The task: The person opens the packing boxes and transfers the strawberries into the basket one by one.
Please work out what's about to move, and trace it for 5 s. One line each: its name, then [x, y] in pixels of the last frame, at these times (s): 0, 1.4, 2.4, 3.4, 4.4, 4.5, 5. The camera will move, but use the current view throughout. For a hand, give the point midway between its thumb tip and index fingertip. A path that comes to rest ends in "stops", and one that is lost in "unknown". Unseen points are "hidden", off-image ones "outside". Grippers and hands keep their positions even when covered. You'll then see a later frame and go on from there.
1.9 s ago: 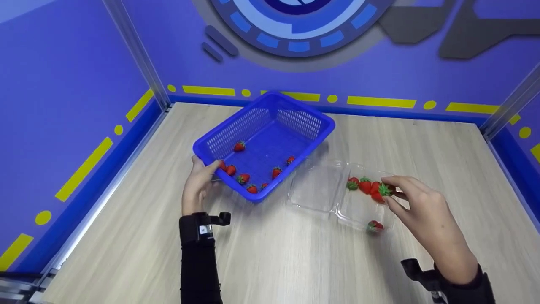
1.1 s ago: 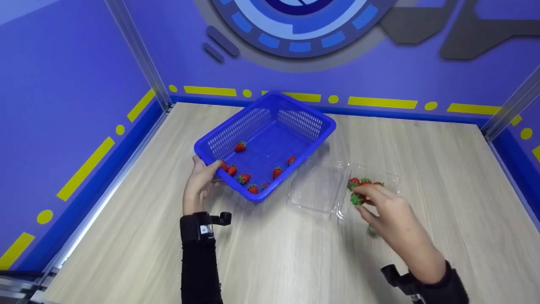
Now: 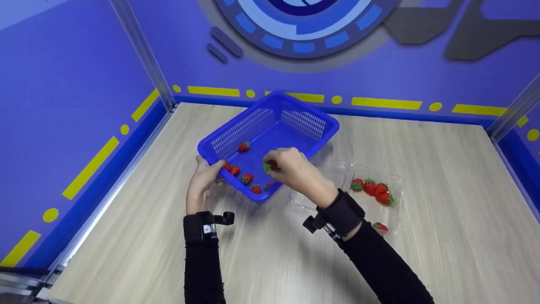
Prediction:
red strawberry: [270, 166] [263, 171] [261, 190] stops
red strawberry: [380, 228] [380, 228] [380, 228] [380, 228] [363, 224] [360, 222] [359, 220]
right hand: [269, 171] [262, 175] [330, 188] [368, 214] [363, 218] [363, 221] [357, 225]

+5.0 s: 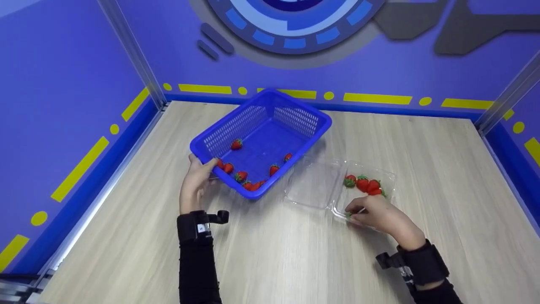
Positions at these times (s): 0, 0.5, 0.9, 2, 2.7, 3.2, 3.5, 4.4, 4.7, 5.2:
red strawberry: [352, 215] [352, 213] [361, 202] [374, 200] [358, 199] [295, 187] [267, 166] [255, 155] [254, 155] [265, 179]
right hand: [350, 219] [352, 217] [358, 208] [371, 203] [355, 203] [294, 193] [265, 173] [251, 163] [251, 162] [260, 163]

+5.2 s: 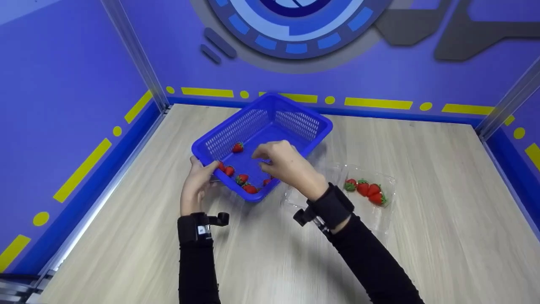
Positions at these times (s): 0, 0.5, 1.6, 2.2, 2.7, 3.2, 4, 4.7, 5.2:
red strawberry: [377, 198] [377, 198] [377, 198] [349, 206] [350, 204] [351, 205] [359, 192] [371, 190] [361, 189]
right hand: [261, 166] [334, 187] [365, 196] [345, 208] [349, 206] [350, 211] [357, 197] [368, 192] [358, 194]

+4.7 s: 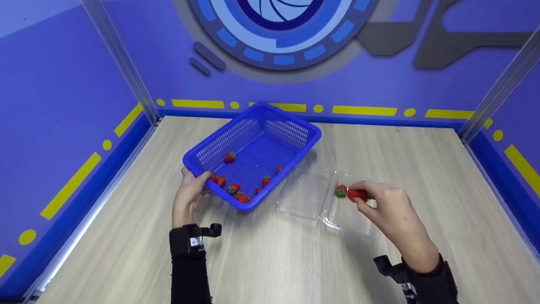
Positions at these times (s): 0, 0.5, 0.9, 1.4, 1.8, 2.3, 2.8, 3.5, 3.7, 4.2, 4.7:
red strawberry: [358, 195] [349, 194] [289, 183] [251, 170] [252, 171] [255, 193] stops
red strawberry: [363, 195] [363, 195] [363, 195] [363, 195] [363, 195] [363, 195] [363, 195] [362, 196] [360, 197] [360, 199] [352, 213]
right hand: [356, 197] [347, 199] [289, 190] [251, 175] [251, 176] [252, 176] [290, 183] [357, 200] [357, 202] [357, 205] [353, 219]

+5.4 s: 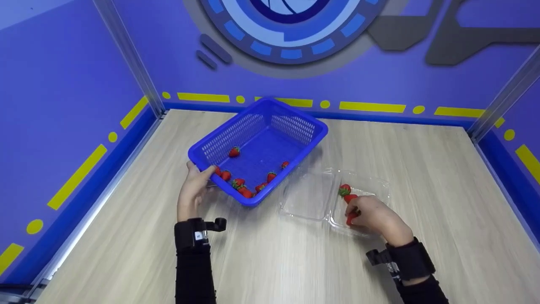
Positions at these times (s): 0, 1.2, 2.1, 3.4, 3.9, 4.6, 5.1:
red strawberry: [353, 217] [358, 200] [368, 195] [259, 179] [254, 176] [252, 194] [252, 194]
right hand: [351, 224] [358, 205] [365, 198] [259, 186] [255, 183] [270, 183] [337, 188]

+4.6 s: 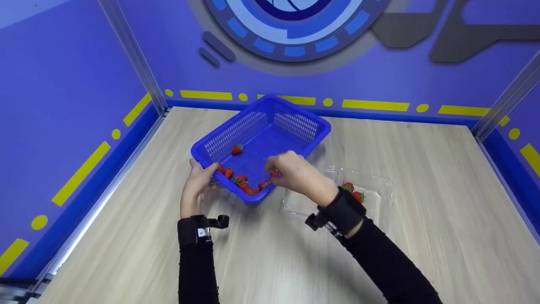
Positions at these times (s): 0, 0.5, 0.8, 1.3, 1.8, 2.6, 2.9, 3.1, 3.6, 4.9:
red strawberry: [358, 197] [358, 197] [353, 197] [356, 197] [359, 203] [360, 205] [360, 205] [359, 203] [368, 192] [382, 189]
right hand: [273, 181] [340, 186] [356, 197] [356, 203] [359, 207] [360, 212] [359, 212] [358, 210] [366, 196] [380, 194]

